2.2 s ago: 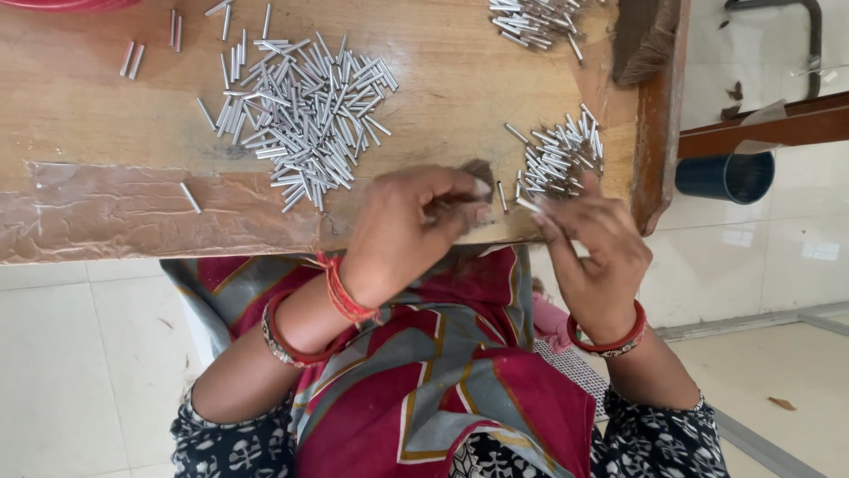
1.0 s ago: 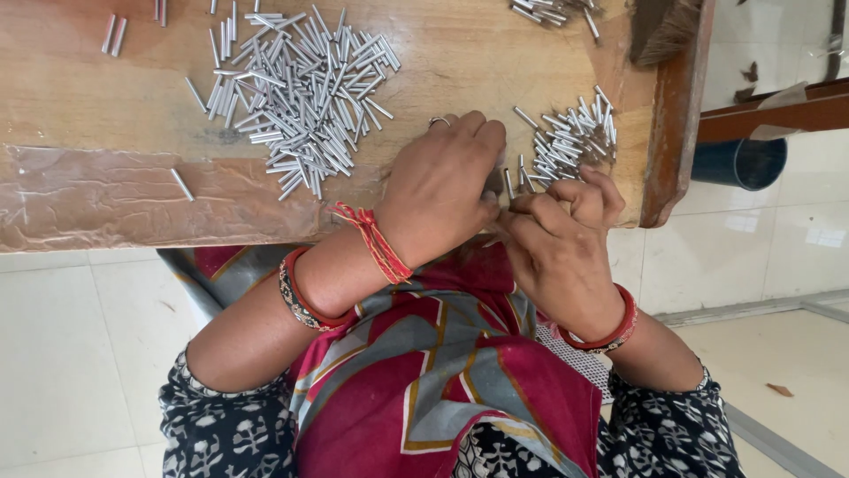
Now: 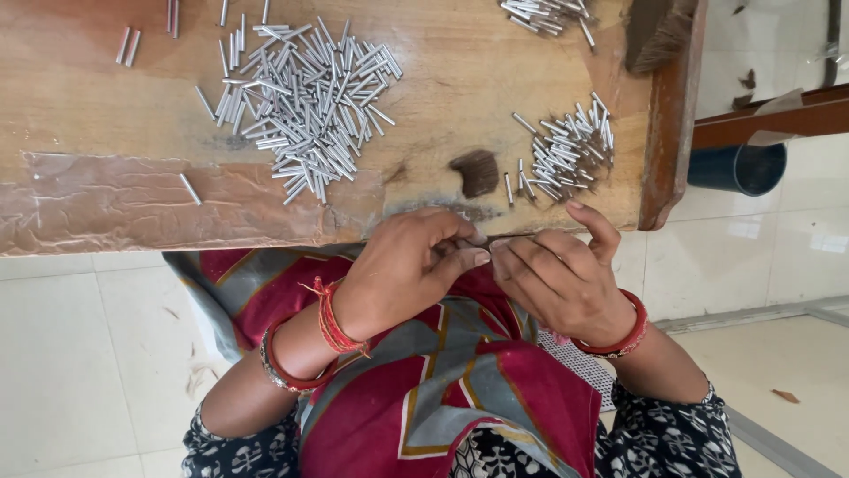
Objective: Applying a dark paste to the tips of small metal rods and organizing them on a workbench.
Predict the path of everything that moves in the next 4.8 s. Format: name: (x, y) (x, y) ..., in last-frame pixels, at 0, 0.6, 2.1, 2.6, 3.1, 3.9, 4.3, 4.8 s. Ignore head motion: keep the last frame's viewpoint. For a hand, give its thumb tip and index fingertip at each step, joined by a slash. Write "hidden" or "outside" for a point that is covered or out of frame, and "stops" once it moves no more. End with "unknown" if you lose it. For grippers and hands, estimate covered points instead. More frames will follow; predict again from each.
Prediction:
small silver metal rod: hidden hidden (504, 271) (499, 247) (504, 256) (502, 265) (548, 189) hidden
left hand: (479, 258)/(469, 243) (491, 267)/(489, 265) (489, 259)/(487, 248) (480, 240)/(473, 226) (484, 253)/(476, 238) (485, 262)/(476, 251) (479, 196)/(471, 175) (481, 197)/(479, 185)
right hand: (505, 255)/(499, 249) (513, 272)/(503, 251) (514, 276)/(520, 264) (517, 257)/(509, 239) (507, 277)/(520, 234) (518, 276)/(511, 256) (559, 206)/(562, 186) (531, 238)/(496, 222)

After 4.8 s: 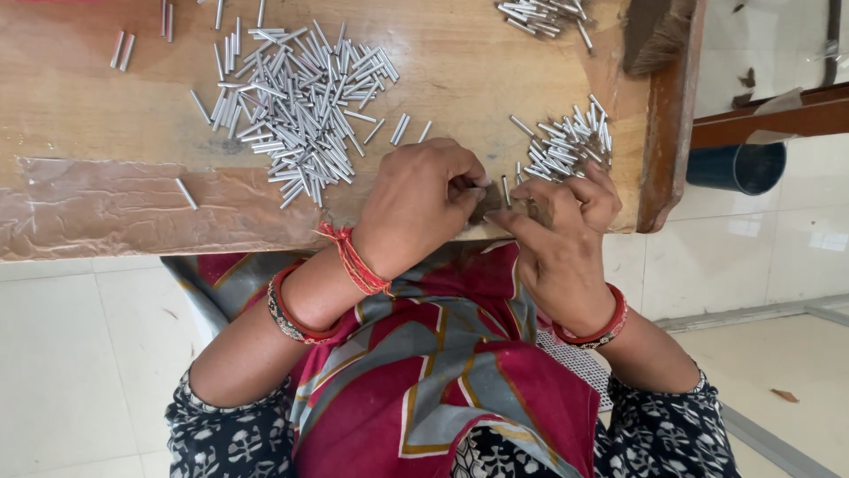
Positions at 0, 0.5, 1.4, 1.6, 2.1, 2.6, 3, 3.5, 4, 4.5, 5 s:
small silver metal rod: (424, 131) (424, 131) (424, 131) (424, 131) (424, 131) (424, 131) (456, 189) (496, 262) (497, 264) (496, 242) (498, 249)
left hand: (478, 195)/(475, 183) (478, 199)/(482, 172) (445, 203)/(427, 176) (450, 227)/(439, 213) (484, 257)/(477, 254) (483, 250)/(485, 249) (428, 155)/(425, 135) (482, 249)/(481, 236) (481, 250)/(480, 242) (477, 244)/(472, 231) (481, 253)/(472, 236)
right hand: (529, 235)/(493, 219) (505, 228)/(496, 220) (502, 247)/(488, 227) (492, 250)/(489, 233) (496, 272)/(501, 241) (520, 262)/(506, 246) (518, 253)/(515, 240) (516, 267)/(516, 255) (503, 266)/(505, 251) (517, 259)/(507, 237) (511, 271)/(505, 246)

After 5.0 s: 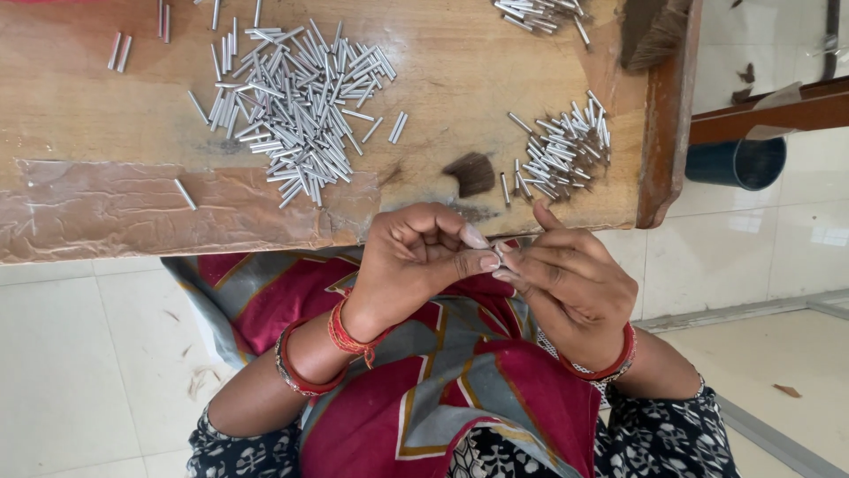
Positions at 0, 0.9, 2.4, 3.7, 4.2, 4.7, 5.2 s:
small silver metal rod: (499, 255) (546, 183) hidden hidden hidden hidden hidden
small silver metal rod: (401, 127) (401, 127) (401, 127) (401, 127) (401, 127) (475, 178) (496, 264)
left hand: (481, 257)/(472, 240) (476, 192)/(470, 170) (476, 192)/(477, 150) (482, 261)/(479, 259) (434, 175)/(426, 166) (460, 189)/(463, 163) (478, 249)/(474, 235)
right hand: (512, 275)/(505, 250) (557, 200)/(558, 181) (505, 239)/(494, 228) (507, 270)/(495, 243) (525, 254)/(516, 241) (523, 252)/(516, 240) (512, 266)/(515, 255)

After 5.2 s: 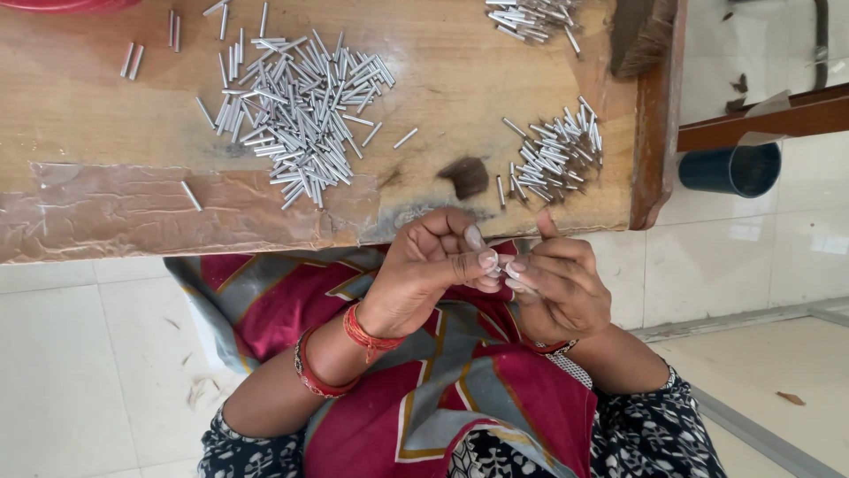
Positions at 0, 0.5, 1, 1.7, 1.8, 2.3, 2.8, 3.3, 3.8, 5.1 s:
small silver metal rod: (496, 270) (497, 267) (494, 248) (495, 266) (488, 250) (503, 231) hidden hidden hidden hidden
left hand: (478, 255)/(475, 242) (477, 257)/(473, 246) (479, 252)/(473, 241) (483, 245)/(477, 236) (477, 239)/(473, 229) (492, 227)/(486, 214) (483, 203)/(485, 188) (484, 212)/(492, 177) (486, 210)/(493, 165) (489, 275)/(488, 272)
right hand: (512, 273)/(515, 261) (504, 271)/(504, 256) (510, 267)/(504, 246) (506, 250)/(506, 237) (516, 235)/(507, 222) (528, 236)/(525, 223) (548, 246)/(512, 226) (510, 239)/(505, 230) (511, 249)/(501, 237) (505, 283)/(503, 254)

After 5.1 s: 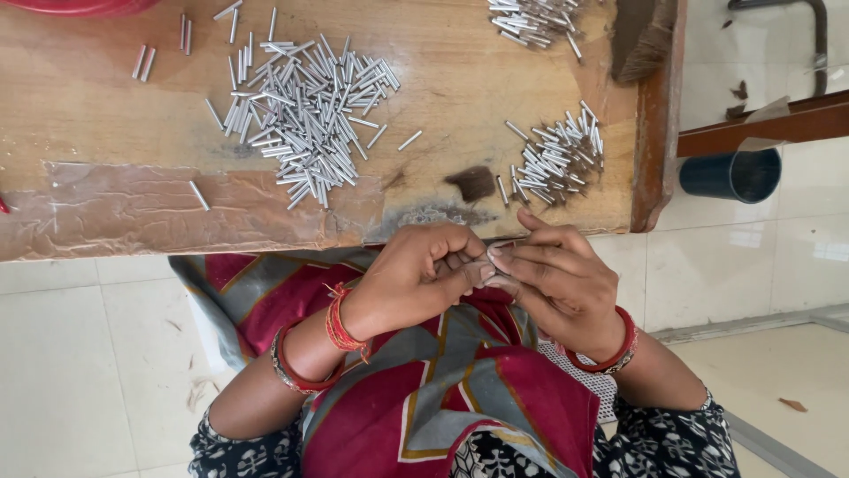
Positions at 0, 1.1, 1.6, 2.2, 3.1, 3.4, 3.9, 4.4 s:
small silver metal rod: (410, 139) (499, 266) (498, 276) (493, 253) (524, 226) (517, 227) hidden hidden
left hand: (483, 274)/(482, 271) (488, 262)/(495, 239) (483, 262)/(481, 251) (475, 249)/(469, 236) (486, 236)/(480, 230) (481, 237)/(477, 231) (480, 200)/(472, 177) (487, 217)/(489, 203)
right hand: (499, 282)/(496, 252) (517, 272)/(515, 261) (509, 275)/(511, 264) (514, 267)/(504, 248) (527, 232)/(520, 219) (518, 238)/(508, 228) (575, 218)/(565, 196) (538, 247)/(502, 232)

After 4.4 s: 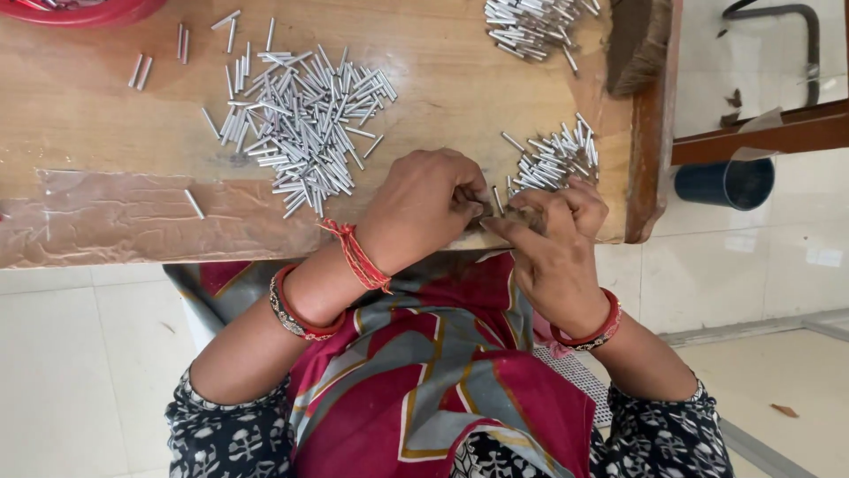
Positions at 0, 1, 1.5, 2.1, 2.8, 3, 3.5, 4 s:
small silver metal rod: (374, 146) (374, 146) (374, 146) (374, 146) (374, 146) (405, 179) (485, 265) (486, 257)
left hand: (472, 209)/(474, 195) (468, 192)/(473, 162) (445, 232)/(433, 215) (474, 261)/(470, 257) (369, 148)/(356, 132) (392, 165)/(399, 144) (469, 254)/(468, 239) (466, 250)/(462, 236)
right hand: (524, 239)/(488, 224) (487, 242)/(485, 229) (485, 253)/(481, 240) (485, 274)/(488, 241) (507, 253)/(497, 238) (513, 254)/(503, 237) (504, 269)/(503, 259) (497, 262)/(492, 246)

